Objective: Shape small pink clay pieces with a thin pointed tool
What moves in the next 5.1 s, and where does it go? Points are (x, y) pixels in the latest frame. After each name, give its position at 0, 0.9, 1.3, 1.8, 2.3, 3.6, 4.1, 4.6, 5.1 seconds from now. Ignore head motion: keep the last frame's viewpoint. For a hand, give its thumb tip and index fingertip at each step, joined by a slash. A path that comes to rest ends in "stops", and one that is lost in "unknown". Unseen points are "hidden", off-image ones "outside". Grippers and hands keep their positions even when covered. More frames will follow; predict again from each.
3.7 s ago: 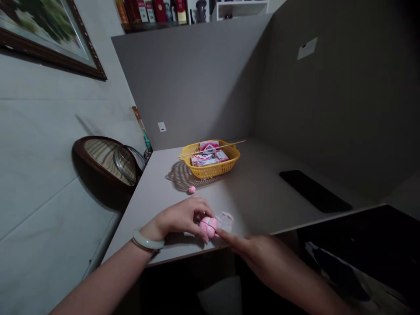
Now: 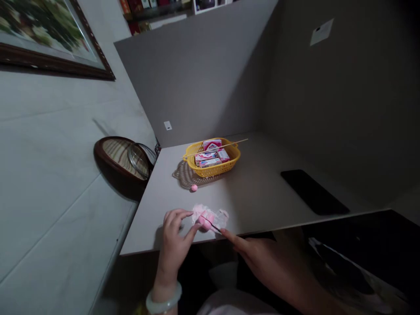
left hand: (196, 221)/(192, 214) (202, 227)/(200, 221) stops

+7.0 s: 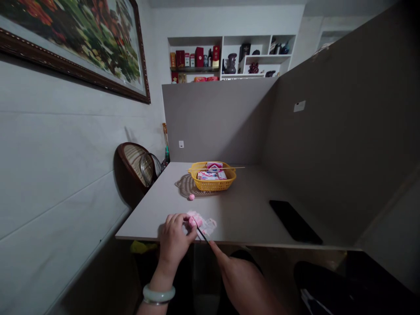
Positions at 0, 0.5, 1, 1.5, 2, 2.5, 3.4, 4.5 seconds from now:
thin black sculpting tool: (204, 236) (203, 233) (202, 233) (201, 232) (198, 228) (197, 227) (204, 237) hidden
right hand: (224, 265)/(208, 242) (211, 261)/(207, 243) (219, 256)/(204, 234) (217, 255)/(203, 233) (213, 246)/(200, 227) (212, 245)/(198, 225) (226, 265)/(210, 243) unknown

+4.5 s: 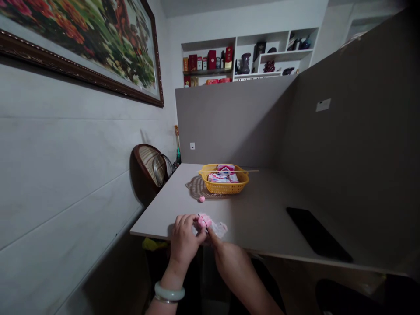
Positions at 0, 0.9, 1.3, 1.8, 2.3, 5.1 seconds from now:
thin black sculpting tool: hidden (212, 237) (210, 234) (207, 230) stops

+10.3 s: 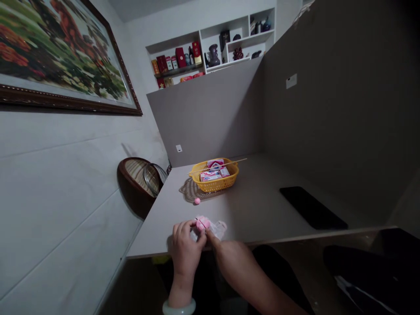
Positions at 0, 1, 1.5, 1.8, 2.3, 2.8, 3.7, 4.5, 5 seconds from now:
left hand: (200, 229)/(197, 226) (200, 231)/(199, 229) (201, 232)/(200, 230) (201, 231)/(199, 228) (200, 231)/(199, 228) (199, 230)/(197, 225) (198, 230)/(197, 225) (200, 231)/(198, 226) (204, 232)/(207, 221)

